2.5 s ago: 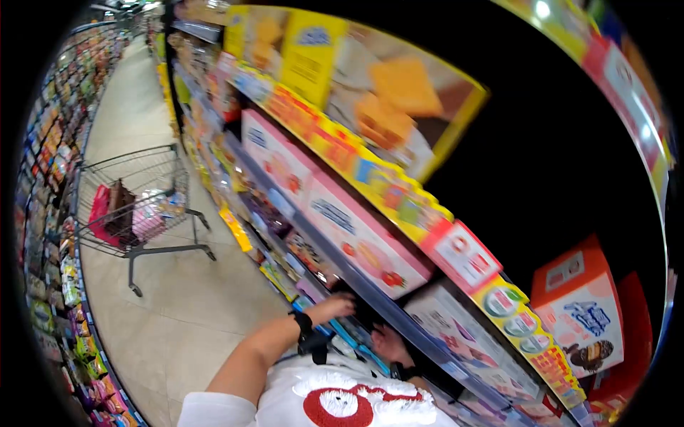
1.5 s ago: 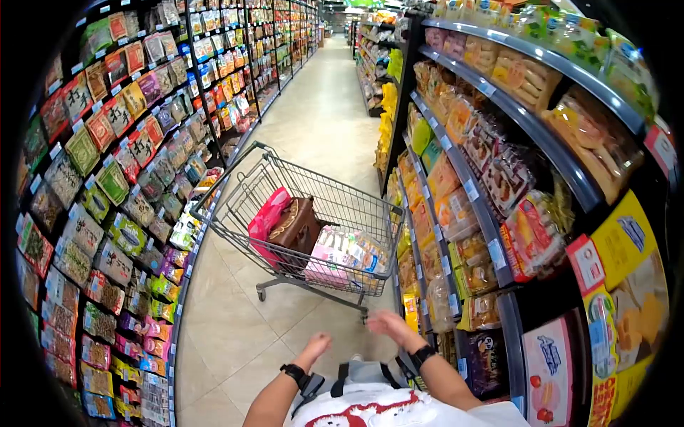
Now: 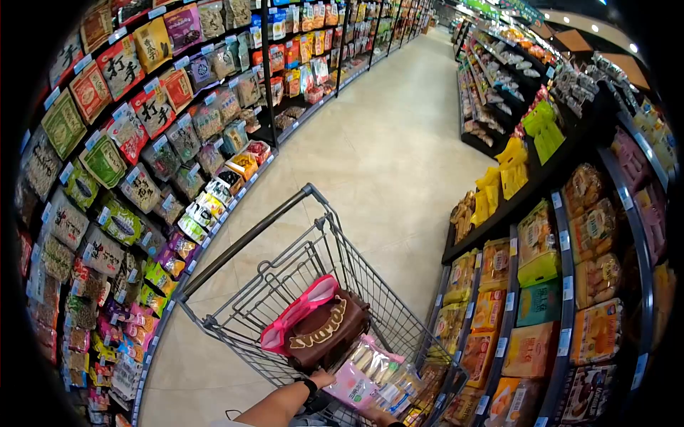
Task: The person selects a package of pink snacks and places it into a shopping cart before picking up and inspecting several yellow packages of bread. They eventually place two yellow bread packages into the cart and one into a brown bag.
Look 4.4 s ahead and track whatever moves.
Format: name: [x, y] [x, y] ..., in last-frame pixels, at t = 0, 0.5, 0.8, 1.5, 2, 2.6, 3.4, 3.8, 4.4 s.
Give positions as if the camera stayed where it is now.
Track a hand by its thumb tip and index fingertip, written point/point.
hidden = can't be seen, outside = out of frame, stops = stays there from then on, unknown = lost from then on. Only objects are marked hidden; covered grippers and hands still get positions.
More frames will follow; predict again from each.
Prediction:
pink sandwich cake pack: [361, 374] [362, 374] [365, 373] [365, 373] [372, 364] [397, 426] hidden hidden hidden
left hand: [336, 380]/[323, 374] [347, 380]/[336, 374] [354, 374]/[339, 365] [361, 383]/[351, 372] [364, 373]/[357, 361] outside/[392, 426] unknown
right hand: [356, 408]/[357, 412] [368, 381]/[383, 378] [366, 377]/[387, 379] [370, 380]/[383, 383] [387, 376]/[380, 376] outside unknown

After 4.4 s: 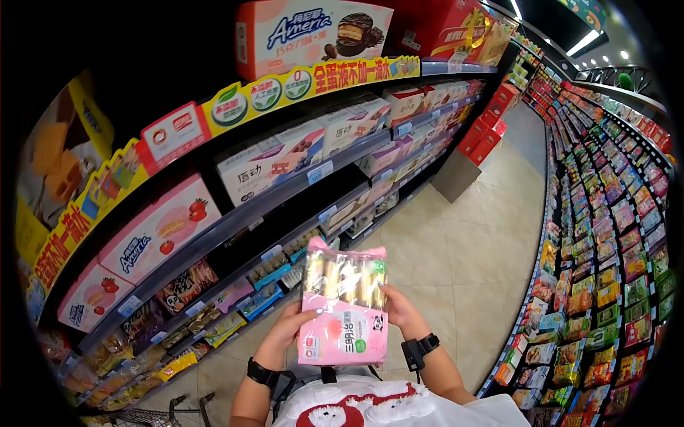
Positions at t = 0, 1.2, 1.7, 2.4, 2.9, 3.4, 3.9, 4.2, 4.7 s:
pink sandwich cake pack: [344, 305] [347, 203] hidden hidden hidden [321, 181] [321, 181] hidden hidden
left hand: [316, 313]/[319, 304] [342, 219]/[338, 219] [289, 204]/[292, 204] [282, 205]/[277, 202] [301, 212]/[287, 203] [355, 315]/[352, 317] [340, 392]/[340, 389] outside outside
right hand: [379, 288]/[369, 285] [373, 190]/[364, 193] [342, 171]/[336, 175] [341, 172]/[334, 177] [351, 185]/[343, 192] [392, 255]/[389, 263] [358, 308]/[360, 309] [288, 402]/[290, 399] outside

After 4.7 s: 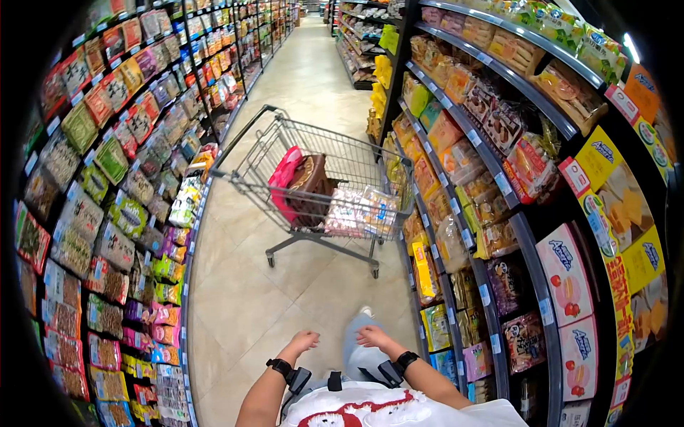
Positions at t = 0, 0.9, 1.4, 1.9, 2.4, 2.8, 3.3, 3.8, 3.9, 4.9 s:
clear bread pack with blue label: [375, 211] [375, 211] [376, 205] [371, 206] [370, 210] [367, 205] [360, 185] [335, 171] [337, 172] [450, 390]
left hand: [319, 334]/[318, 337] [361, 187]/[363, 189] [338, 188]/[339, 195] [345, 196]/[343, 202] [362, 202]/[355, 212] [362, 203]/[358, 210] [350, 171]/[351, 180] [311, 161]/[317, 158] [309, 162]/[317, 159] [438, 366]/[448, 370]
right hand: [360, 329]/[358, 331] [391, 193]/[388, 195] [387, 199]/[391, 206] [384, 196]/[398, 204] [389, 197]/[397, 211] [387, 194]/[396, 205] [377, 179]/[379, 188] [352, 175]/[348, 177] [352, 178]/[351, 180] outside/[447, 424]

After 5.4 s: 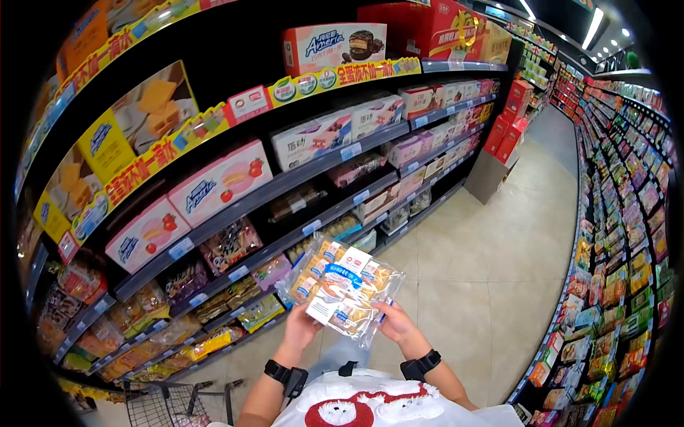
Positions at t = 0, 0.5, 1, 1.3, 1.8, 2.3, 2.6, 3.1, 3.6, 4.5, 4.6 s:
clear bread pack with blue label: [342, 286] [337, 238] [310, 210] [308, 211] [306, 219] [294, 213] [294, 213] [294, 213] hidden hidden hidden
left hand: [301, 306]/[314, 298] [296, 249]/[302, 256] [291, 223]/[284, 226] [280, 211]/[270, 212] [287, 221]/[269, 223] [296, 277]/[288, 279] [317, 382]/[322, 380] [348, 423]/[351, 419] outside outside outside
right hand: [375, 305]/[368, 293] [367, 233]/[360, 229] [329, 196]/[328, 192] [313, 191]/[311, 189] [318, 199]/[316, 197] [330, 210]/[330, 199] [328, 272]/[329, 271] [286, 334]/[292, 334] [216, 387]/[223, 386] outside outside

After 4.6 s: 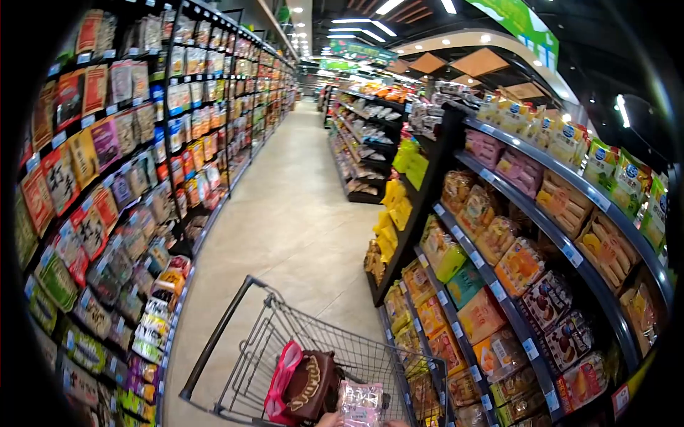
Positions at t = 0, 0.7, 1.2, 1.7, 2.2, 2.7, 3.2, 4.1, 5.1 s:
pink sandwich cake pack: [360, 404] [360, 404] [359, 408] [357, 410] [359, 409] [355, 400] [331, 413] hidden hidden
left hand: [337, 413]/[343, 416] [342, 411]/[337, 415] [349, 411]/[331, 416] [349, 419]/[343, 422] [349, 417]/[343, 424] [334, 403]/[336, 404] [282, 422]/[291, 423] unknown
right hand: [382, 417]/[380, 420] [379, 411]/[379, 415] [380, 409]/[381, 419] [376, 410]/[381, 417] [378, 405]/[383, 415] [381, 395]/[371, 399] outside unknown

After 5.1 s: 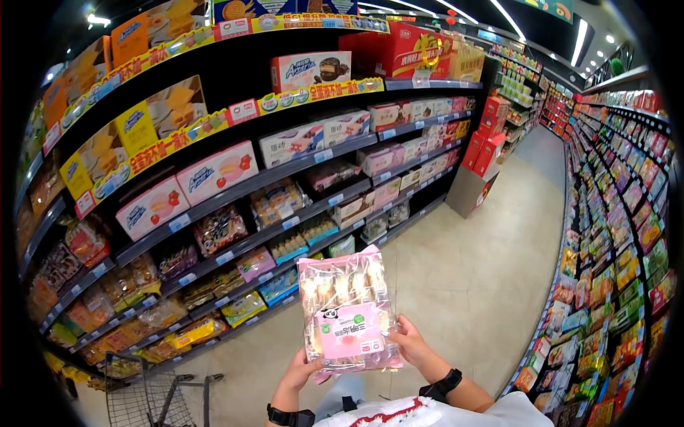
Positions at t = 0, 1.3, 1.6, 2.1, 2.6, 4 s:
pink sandwich cake pack: [347, 313] [414, 223] [395, 210] [352, 177] [343, 177] hidden
left hand: [324, 362]/[320, 342] [385, 227]/[382, 228] [370, 213]/[367, 216] [328, 175]/[326, 177] [314, 178]/[311, 179] [320, 183]/[314, 188]
right hand: [388, 332]/[389, 323] [441, 221]/[433, 221] [426, 205]/[422, 208] [387, 175]/[385, 173] [362, 164]/[361, 162] [355, 173]/[354, 167]

